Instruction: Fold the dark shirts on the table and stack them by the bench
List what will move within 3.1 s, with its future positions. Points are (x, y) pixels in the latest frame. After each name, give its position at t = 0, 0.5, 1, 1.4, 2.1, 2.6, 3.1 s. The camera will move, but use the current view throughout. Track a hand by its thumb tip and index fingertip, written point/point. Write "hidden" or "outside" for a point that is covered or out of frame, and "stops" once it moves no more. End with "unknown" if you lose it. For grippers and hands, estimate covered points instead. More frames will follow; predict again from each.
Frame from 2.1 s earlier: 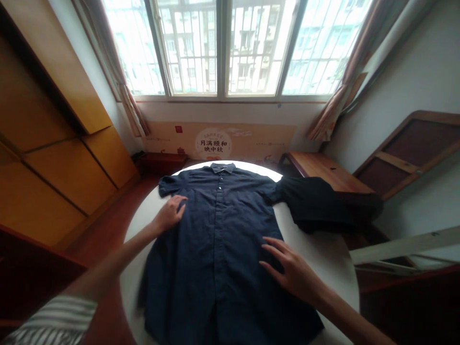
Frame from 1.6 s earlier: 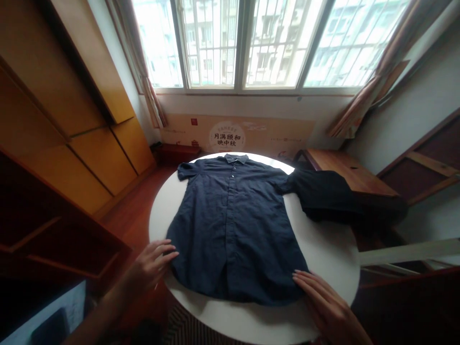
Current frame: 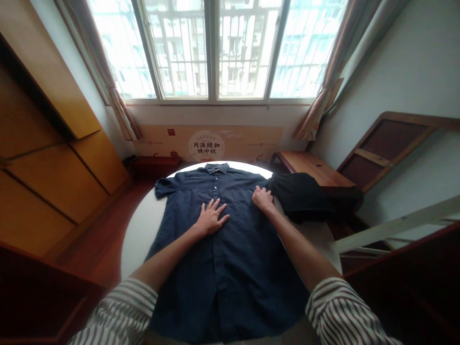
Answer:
right hand: (257, 192)/(257, 188) (258, 186)/(263, 181) (251, 182)/(256, 181) (251, 178)/(252, 175) (251, 178)/(249, 175) (236, 182)/(241, 175) (238, 182)/(242, 182)

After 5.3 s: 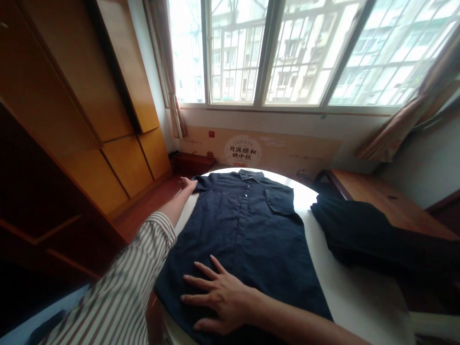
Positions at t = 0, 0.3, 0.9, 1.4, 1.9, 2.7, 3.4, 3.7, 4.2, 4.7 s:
navy short-sleeved button shirt: hidden hidden (240, 242) (240, 244) (239, 255) (241, 255) (250, 250) (260, 254) (273, 274) (277, 277)
right hand: (197, 339)/(180, 304) (199, 336)/(182, 302) (199, 333)/(182, 301) (197, 335)/(182, 301) outside (181, 277)/(189, 243) (205, 280)/(196, 278) (256, 309)/(248, 311) outside outside

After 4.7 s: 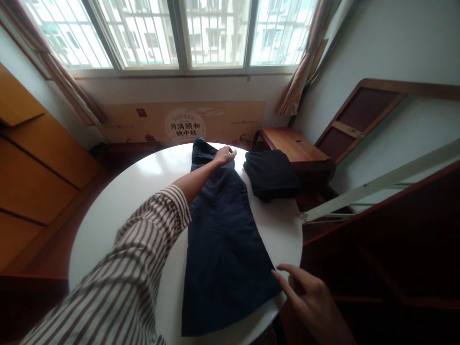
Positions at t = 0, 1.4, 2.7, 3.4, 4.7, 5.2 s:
navy short-sleeved button shirt: (221, 235) (221, 218) (222, 216) (220, 234) (207, 215) (211, 202)
left hand: (235, 152)/(231, 155) (217, 168)/(216, 161) (233, 157)/(231, 154) (179, 291)/(201, 304) (175, 173)/(180, 174) (181, 164)/(181, 159)
right hand: (272, 275)/(271, 272) (182, 271)/(174, 238) (185, 265)/(176, 243) (268, 316)/(251, 269) (225, 170)/(223, 170) (216, 164)/(219, 158)

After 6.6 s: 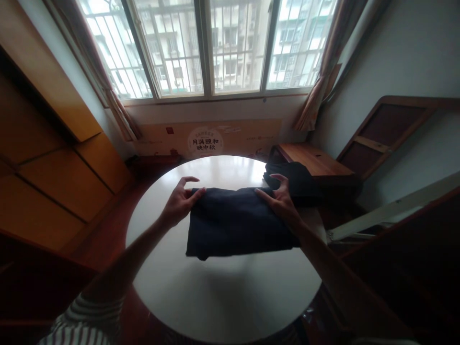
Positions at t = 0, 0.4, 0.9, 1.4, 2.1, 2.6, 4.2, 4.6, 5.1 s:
navy short-sleeved button shirt: (239, 222) (233, 215) (231, 216) (233, 216) (223, 185) (223, 212) (227, 221) (228, 219) (291, 183)
left hand: (204, 191)/(198, 182) (211, 207)/(201, 195) (223, 218)/(223, 203) (216, 205)/(214, 195) (202, 199)/(210, 196) (221, 213)/(222, 203) (220, 222)/(215, 224) (221, 217)/(219, 206) (281, 182)/(278, 182)
right hand: (257, 191)/(270, 176) (243, 198)/(254, 185) (225, 209)/(222, 198) (242, 202)/(244, 191) (252, 197)/(238, 195) (222, 216)/(219, 202) (248, 205)/(248, 205) (241, 208)/(241, 192) (294, 167)/(296, 157)

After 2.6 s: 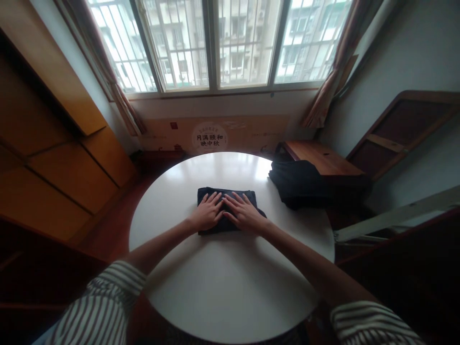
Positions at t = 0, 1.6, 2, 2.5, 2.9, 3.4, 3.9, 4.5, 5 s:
navy short-sleeved button shirt: (227, 210) (231, 219) (232, 217) (299, 182) (293, 182) (296, 179) stops
left hand: (224, 211)/(226, 200) (223, 219)/(218, 221) (225, 215)/(222, 204) (289, 180)/(285, 180) (287, 186)/(287, 189) (224, 202)/(216, 209) (214, 207)/(214, 196) (220, 222)/(217, 196) (219, 224)/(218, 197)
right hand: (226, 214)/(223, 199) (253, 203)/(253, 203) (245, 206)/(245, 190) (303, 165)/(305, 154) (280, 174)/(282, 167) (254, 192)/(254, 198) (239, 206)/(237, 195) (231, 221)/(234, 197) (231, 222)/(235, 198)

